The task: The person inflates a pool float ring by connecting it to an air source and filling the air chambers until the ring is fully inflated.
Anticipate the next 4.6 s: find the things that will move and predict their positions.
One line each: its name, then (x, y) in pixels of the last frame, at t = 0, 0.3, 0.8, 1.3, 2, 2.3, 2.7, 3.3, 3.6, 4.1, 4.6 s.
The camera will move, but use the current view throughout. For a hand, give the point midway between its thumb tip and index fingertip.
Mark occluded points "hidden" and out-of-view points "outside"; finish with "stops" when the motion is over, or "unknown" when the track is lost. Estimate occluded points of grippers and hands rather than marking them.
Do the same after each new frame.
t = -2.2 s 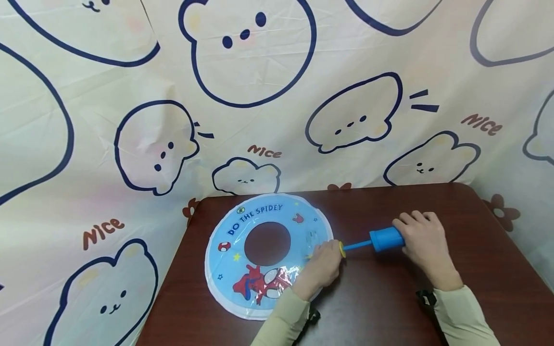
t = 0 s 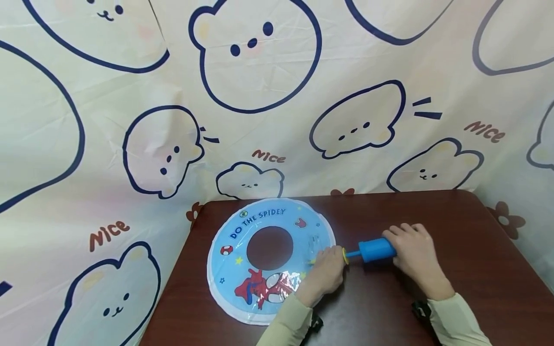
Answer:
blue hand air pump with yellow nozzle: (376, 250) (396, 243) (374, 251) (367, 253) (384, 250) (369, 254) (367, 254) (402, 242) (386, 246) (364, 252) (366, 252)
right hand: (384, 244) (407, 238) (381, 244) (376, 248) (391, 245) (375, 248) (375, 248) (415, 237) (394, 240) (369, 243) (372, 244)

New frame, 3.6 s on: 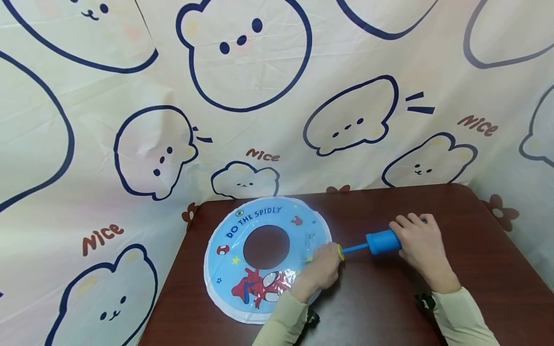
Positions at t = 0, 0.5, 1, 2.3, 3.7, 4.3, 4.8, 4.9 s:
blue hand air pump with yellow nozzle: (382, 242) (359, 249) (362, 249) (360, 250) (366, 249) (393, 241) (370, 247) (367, 249)
right hand: (389, 236) (364, 240) (367, 240) (364, 241) (372, 242) (403, 235) (375, 238) (371, 240)

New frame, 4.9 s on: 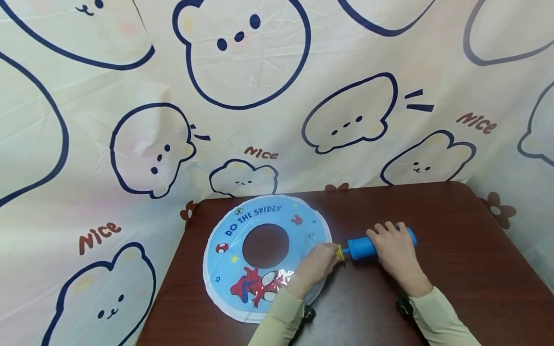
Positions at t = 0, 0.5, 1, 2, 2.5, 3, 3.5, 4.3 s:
blue hand air pump with yellow nozzle: (365, 247) (371, 245) (383, 241) (375, 243) (382, 241) (363, 247) (366, 246) (368, 245)
right hand: (369, 238) (379, 238) (390, 236) (382, 238) (391, 235) (368, 241) (373, 241) (374, 241)

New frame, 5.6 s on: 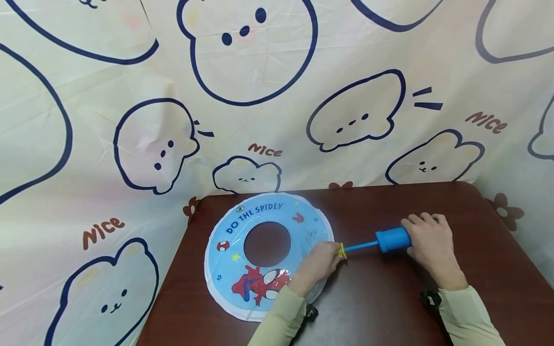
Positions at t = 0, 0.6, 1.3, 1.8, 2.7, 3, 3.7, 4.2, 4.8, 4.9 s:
blue hand air pump with yellow nozzle: (390, 240) (364, 248) (392, 239) (373, 246) (389, 240) (394, 238) (361, 250) (367, 248) (382, 242) (377, 244)
right hand: (400, 233) (372, 239) (402, 234) (380, 240) (400, 233) (407, 232) (370, 246) (376, 242) (392, 237) (386, 238)

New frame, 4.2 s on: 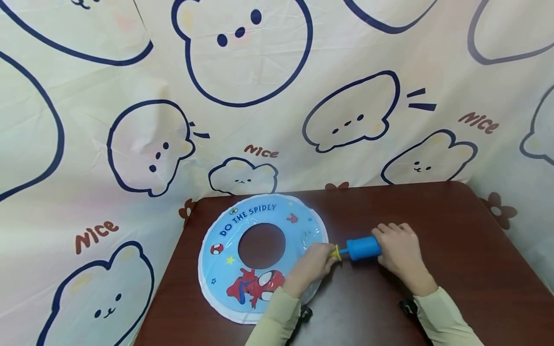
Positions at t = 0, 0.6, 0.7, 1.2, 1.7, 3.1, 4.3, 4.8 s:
blue hand air pump with yellow nozzle: (364, 248) (379, 242) (374, 244) (358, 250) (367, 246) (373, 246) (386, 242) (386, 241)
right hand: (373, 242) (388, 236) (383, 238) (366, 244) (375, 240) (379, 241) (396, 237) (394, 236)

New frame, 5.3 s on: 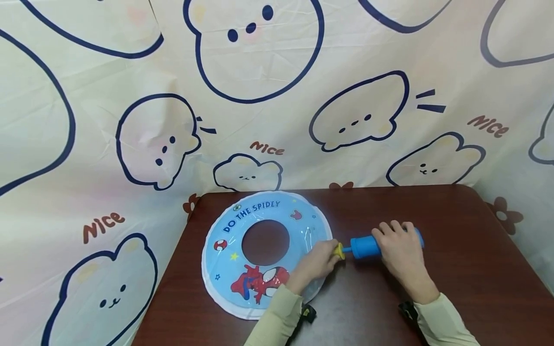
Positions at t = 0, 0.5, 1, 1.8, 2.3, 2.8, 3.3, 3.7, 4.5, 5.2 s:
blue hand air pump with yellow nozzle: (368, 246) (379, 248) (374, 246) (390, 242) (372, 244) (376, 242) (391, 239) (370, 244) (399, 236) (364, 248)
right hand: (375, 235) (386, 243) (381, 240) (398, 238) (380, 235) (383, 236) (398, 233) (376, 233) (405, 230) (369, 235)

